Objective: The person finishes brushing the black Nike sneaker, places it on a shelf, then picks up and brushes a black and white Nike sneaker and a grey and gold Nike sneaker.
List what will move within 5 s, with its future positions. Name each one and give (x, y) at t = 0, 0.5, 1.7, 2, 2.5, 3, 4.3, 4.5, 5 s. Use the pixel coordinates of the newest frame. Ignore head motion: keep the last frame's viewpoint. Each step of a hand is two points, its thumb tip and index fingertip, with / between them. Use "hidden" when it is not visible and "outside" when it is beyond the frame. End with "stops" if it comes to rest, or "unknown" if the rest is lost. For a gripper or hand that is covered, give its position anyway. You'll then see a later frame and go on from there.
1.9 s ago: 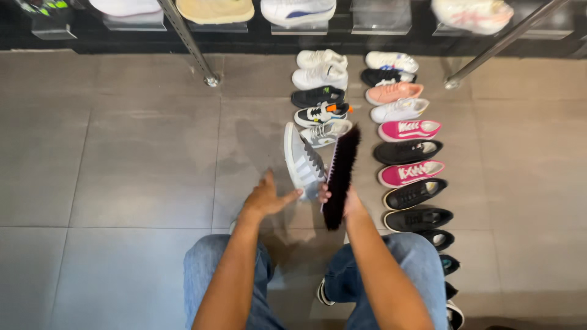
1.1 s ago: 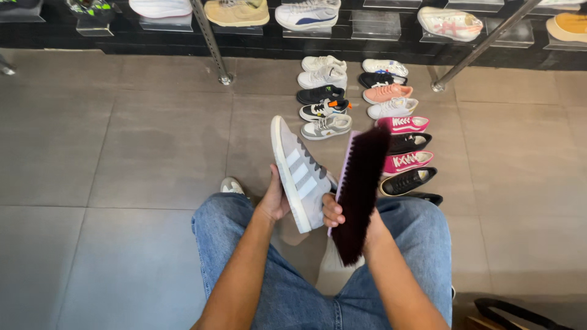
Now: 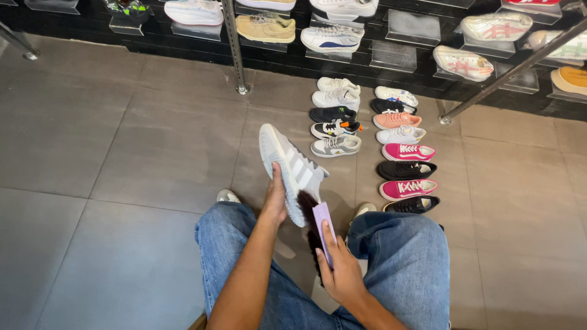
grey sneaker with white stripes: (292, 172) (304, 189) (283, 170) (289, 173) (301, 187) (305, 193) (311, 215) (306, 204) (289, 195)
purple brush with dark bristles: (318, 234) (327, 140) (315, 226) (333, 194) (356, 197) (350, 195) (373, 184) (343, 198) (327, 220)
left hand: (275, 169)/(293, 166) (304, 173)/(308, 182) (270, 157)/(277, 165) (270, 156)/(285, 160) (285, 164)/(307, 173) (294, 179)/(306, 185) (305, 187)/(316, 194) (298, 174)/(314, 187) (265, 167)/(273, 185)
right hand: (320, 253)/(326, 223) (327, 157)/(338, 124) (319, 248)/(323, 218) (332, 216)/(342, 183) (359, 209)/(366, 194) (360, 202)/(357, 194) (377, 184)/(370, 185) (345, 196)/(337, 194) (316, 213)/(317, 221)

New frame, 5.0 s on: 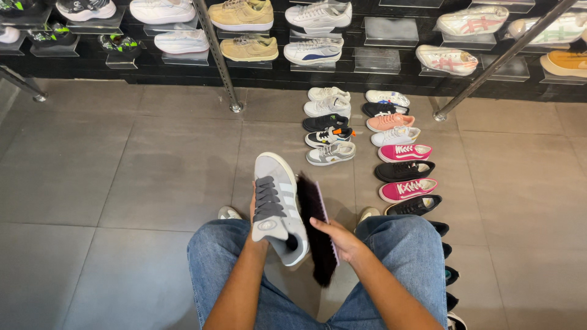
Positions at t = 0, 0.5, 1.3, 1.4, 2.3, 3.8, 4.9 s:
grey sneaker with white stripes: (278, 207) (291, 200) (296, 210) (302, 213) (279, 195) (296, 203) (287, 194)
purple brush with dark bristles: (317, 228) (328, 220) (313, 220) (329, 202) (338, 203) (296, 153) (339, 189)
left hand: (253, 182)/(261, 198) (280, 188)/(283, 182) (292, 202)/(292, 187) (296, 201)/(296, 189) (259, 182)/(270, 179) (289, 193)/(285, 182) (270, 187)/(272, 178)
right hand: (306, 223)/(309, 230) (316, 223)/(320, 218) (318, 224)/(327, 194) (329, 207)/(344, 181) (336, 203)/(345, 198) (295, 161)/(311, 161) (337, 195)/(346, 180)

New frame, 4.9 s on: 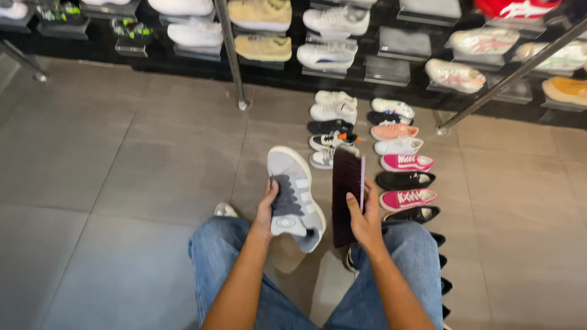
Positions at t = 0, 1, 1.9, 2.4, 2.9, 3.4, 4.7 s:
grey sneaker with white stripes: (294, 197) (293, 194) (292, 188) (289, 191) (285, 191) (313, 169) (306, 181)
purple brush with dark bristles: (349, 195) (337, 206) (355, 188) (337, 203) (339, 212) (347, 177) (342, 190)
left hand: (278, 188)/(280, 180) (278, 186)/(288, 182) (294, 188)/(283, 182) (299, 201)/(281, 182) (296, 196)/(275, 179) (327, 175)/(309, 167) (298, 172)/(307, 174)
right hand: (347, 202)/(356, 187) (344, 193)/(339, 198) (360, 192)/(359, 190) (344, 199)/(344, 193) (339, 204)/(340, 205) (350, 172)/(353, 177) (346, 189)/(345, 174)

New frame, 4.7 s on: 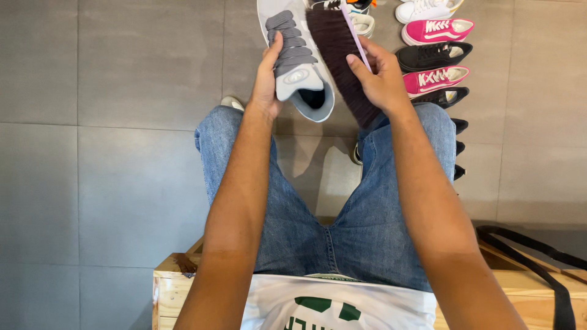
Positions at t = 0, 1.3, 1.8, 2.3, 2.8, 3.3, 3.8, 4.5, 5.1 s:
grey sneaker with white stripes: (293, 53) (310, 65) (306, 69) (314, 86) (318, 66) (314, 84) (314, 93) (309, 72) (312, 73)
purple brush with dark bristles: (344, 62) (357, 24) (326, 52) (335, 25) outside (334, 1) (300, 34) outside (352, 63)
left hand: (279, 39)/(294, 43) (291, 46)/(315, 53) (295, 55)/(306, 54) (304, 67)/(314, 64) (329, 63)/(308, 43) (334, 78)/(308, 44) (335, 92)/(310, 56) (325, 101)/(299, 45) (314, 77)/(310, 70)
right hand: (349, 60)/(348, 38) (356, 38)/(368, 7) (339, 60)/(356, 35) (338, 42)/(360, 32) outside (332, 29)/(357, 12) (320, 53)/(342, 26) (357, 2)/outside (348, 39)/(331, 59)

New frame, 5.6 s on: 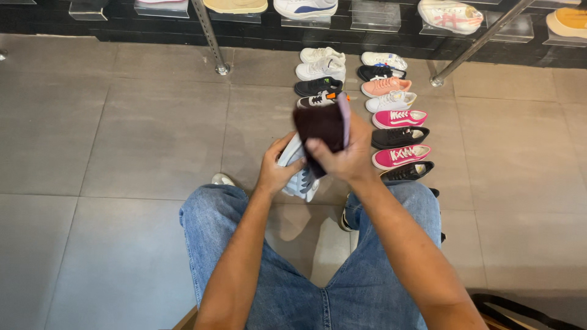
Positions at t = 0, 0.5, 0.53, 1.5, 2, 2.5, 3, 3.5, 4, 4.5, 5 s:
grey sneaker with white stripes: (299, 171) (303, 179) (304, 179) (296, 165) (295, 164) (287, 168) (281, 167) (287, 151) (287, 148) (277, 143) (278, 146)
purple brush with dark bristles: (324, 130) (330, 123) (324, 129) (330, 151) (326, 154) (325, 169) (320, 192) (335, 176) (320, 139) (316, 153) (313, 164)
left hand: (310, 165)/(297, 139) (292, 174)/(309, 154) (295, 170)/(310, 156) (274, 150)/(292, 161) (264, 144)/(287, 151) (255, 139)/(287, 136) (258, 140)/(281, 146) (286, 140)/(277, 141) (302, 152)/(275, 141) (296, 151)/(264, 130) (297, 157)/(262, 130)
right hand: (308, 150)/(321, 130) (323, 144)/(335, 125) (321, 155)/(332, 129) (323, 161)/(343, 159) (319, 161)/(336, 160) (312, 164)/(322, 169) (307, 158)/(302, 180) (331, 150)/(338, 155) (323, 143)/(329, 130) (320, 154)/(323, 146) (317, 156)/(317, 147)

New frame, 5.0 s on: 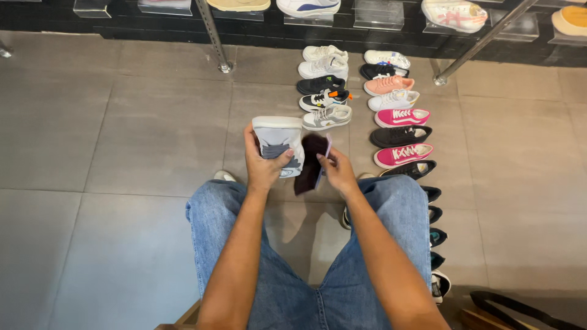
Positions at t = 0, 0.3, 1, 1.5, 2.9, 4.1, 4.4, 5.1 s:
grey sneaker with white stripes: (278, 144) (278, 143) (269, 137) (266, 137) (282, 142) (279, 136) (275, 145) (282, 148)
purple brush with dark bristles: (313, 162) (330, 134) (306, 148) (305, 148) (319, 150) (347, 155) (341, 160) (339, 166)
left hand: (296, 155)/(262, 128) (297, 153)/(262, 125) (287, 146)/(253, 128) (283, 144)/(250, 131) (293, 142)/(278, 134) (271, 139)/(274, 132) (251, 134)/(268, 133) (263, 137)/(277, 136)
right hand: (316, 154)/(316, 145) (328, 139)/(332, 118) (314, 160)/(317, 142) (315, 156)/(321, 138) (328, 144)/(334, 118) (335, 157)/(339, 150) (328, 158)/(335, 149) (336, 156)/(335, 158)

